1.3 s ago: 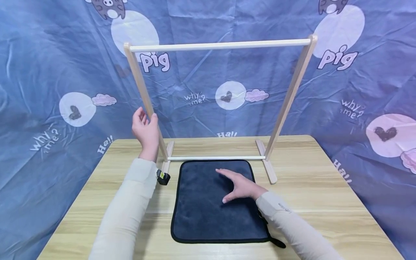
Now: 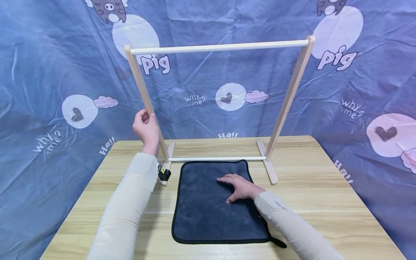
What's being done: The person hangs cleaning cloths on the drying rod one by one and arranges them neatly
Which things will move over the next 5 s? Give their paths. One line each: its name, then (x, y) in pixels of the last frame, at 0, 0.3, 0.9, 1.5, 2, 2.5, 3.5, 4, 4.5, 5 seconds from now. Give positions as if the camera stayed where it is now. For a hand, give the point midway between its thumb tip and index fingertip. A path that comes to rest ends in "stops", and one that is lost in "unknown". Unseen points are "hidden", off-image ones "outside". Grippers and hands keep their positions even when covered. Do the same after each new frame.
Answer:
dark gray cleaning cloth: (219, 200) (219, 200) (218, 200) (217, 198) (217, 197) (217, 196) (216, 192) (216, 189) (214, 185) (214, 180)
right hand: (226, 193) (226, 194) (226, 193) (227, 190) (227, 188) (227, 186) (225, 175) (223, 172) (222, 166) (222, 162)

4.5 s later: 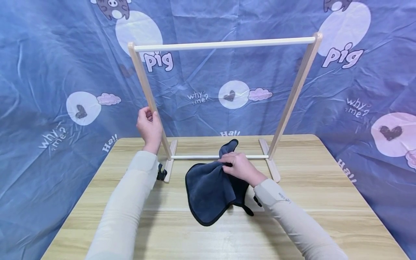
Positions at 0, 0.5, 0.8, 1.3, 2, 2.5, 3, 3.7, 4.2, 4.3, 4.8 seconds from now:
dark gray cleaning cloth: (217, 183) (217, 178) (217, 176) (217, 171) (217, 163) (217, 158) (219, 153) (220, 146) (220, 140) (221, 138) (222, 132)
right hand: (225, 165) (225, 161) (225, 158) (225, 154) (226, 145) (226, 141) (228, 135) (229, 128) (230, 121) (231, 120) (231, 112)

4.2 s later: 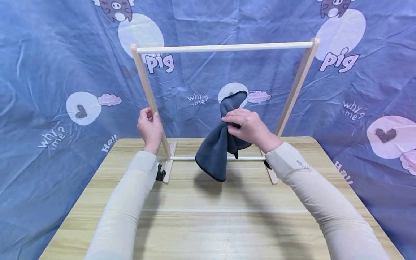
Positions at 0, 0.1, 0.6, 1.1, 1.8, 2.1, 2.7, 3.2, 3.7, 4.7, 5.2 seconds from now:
dark gray cleaning cloth: (220, 140) (221, 138) (222, 132) (224, 129) (227, 121) (228, 117) (229, 111) (231, 104) (231, 99) (235, 83) (235, 78)
right hand: (230, 122) (231, 120) (231, 113) (234, 109) (238, 101) (238, 97) (239, 90) (240, 83) (241, 76) (243, 55) (243, 48)

